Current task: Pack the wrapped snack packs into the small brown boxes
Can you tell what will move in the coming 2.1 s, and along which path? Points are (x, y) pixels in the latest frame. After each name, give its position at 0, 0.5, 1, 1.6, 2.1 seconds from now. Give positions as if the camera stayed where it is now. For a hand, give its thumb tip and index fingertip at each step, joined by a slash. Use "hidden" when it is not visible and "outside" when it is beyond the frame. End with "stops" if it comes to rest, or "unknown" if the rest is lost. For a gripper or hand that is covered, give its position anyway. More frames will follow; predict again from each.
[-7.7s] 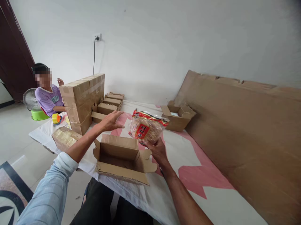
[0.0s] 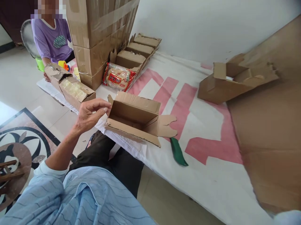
small open brown box: (135, 119) (131, 118) (128, 112) (108, 78) (111, 79)
left hand: (111, 110)/(111, 110) (124, 129)/(127, 123) (117, 119)/(122, 122) (102, 83)/(105, 83) (102, 82)/(105, 82)

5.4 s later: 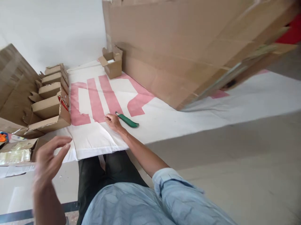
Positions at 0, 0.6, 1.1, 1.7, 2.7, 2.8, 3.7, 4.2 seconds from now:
small open brown box: (48, 115) (49, 117) (50, 116) (51, 118) (44, 121) stops
left hand: (69, 140)/(68, 138) (64, 124)/(59, 128) (65, 122)/(60, 125) (66, 130)/(63, 128) (50, 153)/(44, 141) (45, 163)/(38, 145) (44, 162)/(40, 147) (45, 157)/(41, 150)
right hand: (104, 118)/(106, 121) (104, 120)/(104, 123) (104, 121)/(105, 124) (104, 122)/(105, 125) (54, 83)/(38, 50) (79, 102)/(73, 96) (127, 126)/(127, 122) (127, 128)/(128, 124)

